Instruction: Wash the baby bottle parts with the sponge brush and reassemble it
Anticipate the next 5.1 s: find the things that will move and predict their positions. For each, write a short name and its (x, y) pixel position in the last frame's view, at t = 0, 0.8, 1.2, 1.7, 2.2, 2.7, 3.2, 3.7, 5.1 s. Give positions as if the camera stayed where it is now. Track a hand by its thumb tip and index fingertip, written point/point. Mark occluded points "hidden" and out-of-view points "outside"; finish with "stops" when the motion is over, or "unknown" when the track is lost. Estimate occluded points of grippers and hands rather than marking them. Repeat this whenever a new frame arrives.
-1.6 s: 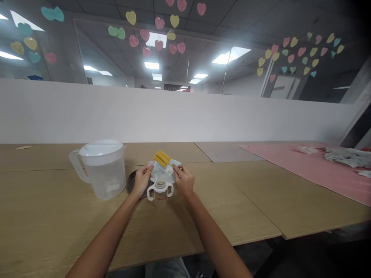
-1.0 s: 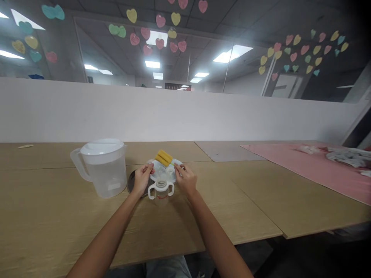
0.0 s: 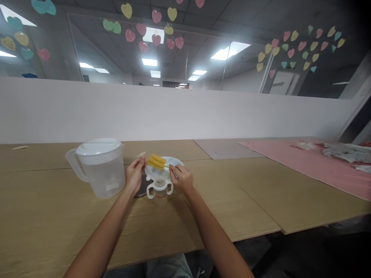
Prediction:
yellow sponge brush with green handle: (163, 165) (166, 165) (168, 163) (172, 160) (166, 167) (163, 167) (166, 162) (170, 159) (167, 163)
clear silicone nipple: (142, 156) (138, 166) hidden hidden hidden hidden hidden hidden hidden
clear plastic bottle cap: hidden hidden hidden (160, 169) (146, 161) (149, 166) (144, 160) (140, 168) (142, 173)
left hand: (144, 158)/(145, 159) (140, 166)/(139, 167) (140, 168)/(139, 168) (162, 170)/(160, 165) (148, 165)/(144, 156) (152, 169)/(150, 161) (146, 167)/(145, 161) (140, 170)/(138, 160) (140, 177)/(142, 165)
right hand: (171, 169)/(169, 166) (174, 168)/(172, 164) (176, 167)/(174, 163) (179, 165)/(176, 162) (175, 170)/(170, 167) (173, 170)/(167, 167) (176, 168)/(171, 163) (178, 165)/(174, 161) (176, 167)/(172, 164)

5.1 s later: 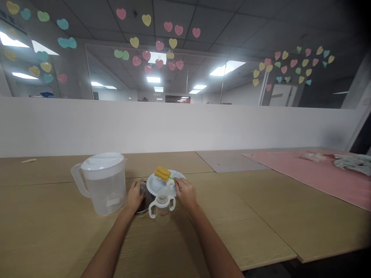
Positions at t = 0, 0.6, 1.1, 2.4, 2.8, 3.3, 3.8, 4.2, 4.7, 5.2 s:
yellow sponge brush with green handle: (168, 177) (180, 170) (178, 171) (173, 175) (173, 176) (175, 177) (178, 173) (172, 176) stops
white screw collar ring: (170, 184) (170, 184) (170, 184) (170, 184) (170, 184) (164, 182) (166, 176) (155, 174) (136, 183) (141, 198)
small white straw weight: hidden hidden (168, 187) (137, 188) (140, 196) hidden hidden hidden hidden hidden
left hand: (141, 192)/(142, 179) (163, 183)/(169, 184) (165, 189)/(171, 187) (143, 184)/(140, 190) (145, 194)/(140, 198) (163, 184)/(165, 183) (166, 179)/(166, 182) (155, 175)/(153, 171) (140, 184)/(136, 178) (144, 201)/(144, 193)
right hand: (177, 181)/(173, 178) (186, 176)/(183, 173) (185, 177)/(181, 173) (181, 181)/(178, 177) (181, 181)/(178, 177) (183, 181)/(179, 177) (186, 179)/(183, 175) (180, 182)/(176, 177) stops

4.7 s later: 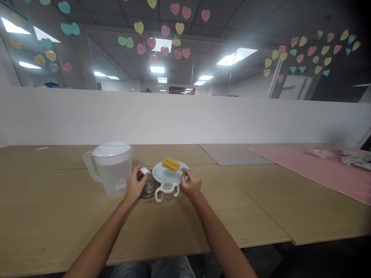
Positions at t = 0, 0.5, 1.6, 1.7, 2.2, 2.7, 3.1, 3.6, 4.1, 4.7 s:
yellow sponge brush with green handle: (177, 168) (176, 168) (176, 168) (176, 167) (178, 165) (170, 162) (169, 165) (174, 168) (196, 164) (192, 173)
clear baby bottle with white handles: (168, 193) (168, 193) (168, 193) (167, 191) (169, 193) (150, 157) (148, 157) (158, 159) (163, 158) (169, 190)
white screw collar ring: (144, 171) (148, 185) (148, 187) stops
left hand: (147, 172)/(144, 167) (151, 188)/(150, 181) (154, 183)/(155, 178) (163, 188)/(163, 179) (175, 196)/(172, 185) (162, 162)/(157, 147) (157, 159)/(158, 149) (164, 165)/(170, 159) (170, 160)/(170, 154) (176, 195)/(170, 172)
right hand: (185, 173)/(181, 169) (184, 173)/(180, 170) (184, 173)/(180, 169) (184, 172)/(181, 169) (187, 172)/(183, 165) (182, 173)/(177, 164) (181, 173)/(173, 166) (181, 174)/(174, 167) (199, 173)/(198, 167) (194, 180)/(192, 176)

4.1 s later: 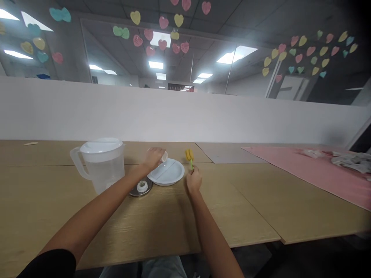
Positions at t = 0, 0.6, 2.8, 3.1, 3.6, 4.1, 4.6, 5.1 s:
yellow sponge brush with green handle: (191, 161) (187, 170) hidden hidden hidden (187, 175) stops
clear baby bottle with white handles: (158, 155) (162, 188) (163, 193) stops
clear silicone nipple: hidden hidden (143, 165) (152, 159) (157, 171) (158, 174) stops
thin wire straw brush: hidden hidden (178, 161) (179, 159) (177, 158) (175, 167) (168, 173) (168, 174)
left hand: (164, 157)/(165, 151) (168, 193)/(163, 170) (142, 168)/(140, 167) (149, 162)/(148, 161) (158, 173)/(159, 173) (159, 175)/(160, 177) stops
right hand: (194, 171)/(193, 165) (188, 178)/(187, 174) (178, 160)/(183, 151) (179, 159)/(182, 151) (174, 160)/(171, 158) (171, 168)/(165, 165) (165, 172)/(160, 168) (165, 171)/(160, 168)

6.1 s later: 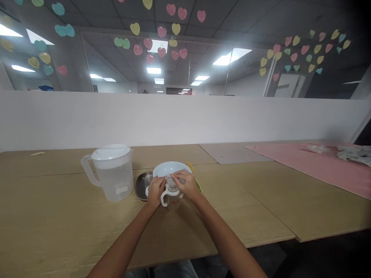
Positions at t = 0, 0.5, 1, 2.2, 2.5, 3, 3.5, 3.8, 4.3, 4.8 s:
thin wire straw brush: (176, 178) (175, 176) (172, 173) (172, 175) (172, 171) (173, 176) (172, 177) stops
right hand: (173, 175)/(170, 179) (171, 176)/(169, 178) (173, 177)/(171, 177) (175, 176)/(173, 182) (178, 175)/(176, 186) (175, 177)/(171, 173) (172, 177)/(169, 178) stops

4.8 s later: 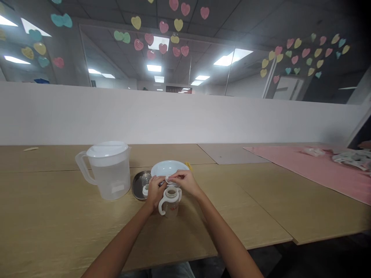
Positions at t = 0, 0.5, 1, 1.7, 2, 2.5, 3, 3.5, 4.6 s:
clear silicone nipple: (167, 180) (167, 179) (168, 179) (167, 177) (165, 172) (168, 175) (165, 153) (171, 184) (170, 192)
white screw collar ring: (146, 190) (146, 190) (146, 190) (146, 190) (146, 190) (146, 190) (146, 190) hidden (148, 170)
thin wire straw brush: (171, 178) (175, 175) (178, 176) (218, 157) (200, 166) (197, 170) (196, 169) (194, 171) (191, 167)
left hand: (168, 179)/(171, 179) (168, 178)/(171, 178) (169, 179)/(172, 178) (167, 177)/(169, 177) (167, 172)/(169, 172) (167, 175)/(169, 176) (167, 157)/(167, 157) (173, 184)/(174, 183) (145, 174)/(145, 170)
right hand: (169, 178)/(169, 178) (178, 172)/(180, 174) (185, 174)/(186, 173) (217, 157)/(216, 160) (201, 163)/(202, 165) (198, 166)/(199, 168) (197, 166)/(199, 168) (193, 167)/(194, 169) (190, 167)/(188, 166)

